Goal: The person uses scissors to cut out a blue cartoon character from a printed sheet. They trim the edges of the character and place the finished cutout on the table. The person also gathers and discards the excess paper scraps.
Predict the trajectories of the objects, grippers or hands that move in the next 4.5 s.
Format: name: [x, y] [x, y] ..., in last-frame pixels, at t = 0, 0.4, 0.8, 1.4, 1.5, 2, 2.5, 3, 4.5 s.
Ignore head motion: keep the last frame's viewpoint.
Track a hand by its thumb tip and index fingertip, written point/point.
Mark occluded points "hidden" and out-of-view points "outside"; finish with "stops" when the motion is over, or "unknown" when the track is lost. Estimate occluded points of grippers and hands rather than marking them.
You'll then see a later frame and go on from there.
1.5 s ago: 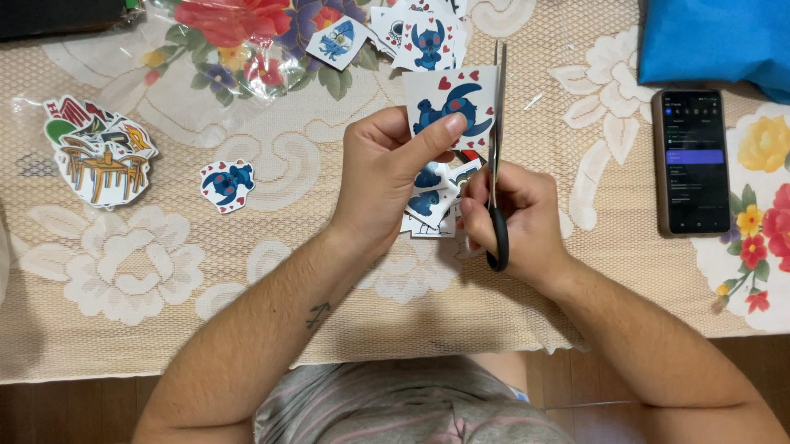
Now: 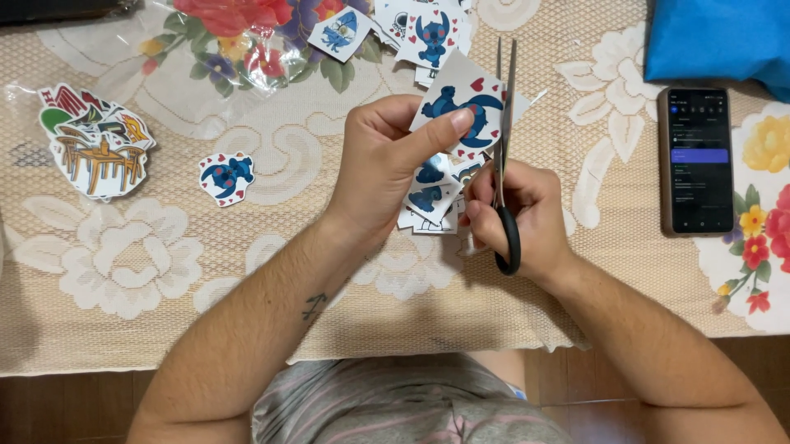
black-handled scissors: [501, 169] [503, 169] [505, 166] [497, 167] [498, 167] [501, 167] [506, 165] [508, 162] [537, 133]
paper with blue Stitch and hearts: [462, 107] [466, 122] [468, 124] [461, 139] [462, 139] [466, 144] [473, 149] [478, 151] [436, 127]
left hand: [470, 116]/[467, 114] [475, 125]/[471, 120] [474, 129]/[472, 124] [469, 116]/[467, 131] [470, 115]/[469, 130] [473, 123]/[475, 130] [480, 130]/[480, 141] [481, 132]/[443, 157] [460, 115]/[465, 102]
right hand: [460, 204]/[479, 211] [460, 205]/[480, 210] [463, 203]/[481, 210] [464, 203]/[487, 212] [463, 202]/[487, 212] [468, 203]/[489, 210] [470, 199]/[475, 200] [476, 197]/[475, 192] [502, 145]/[505, 126]

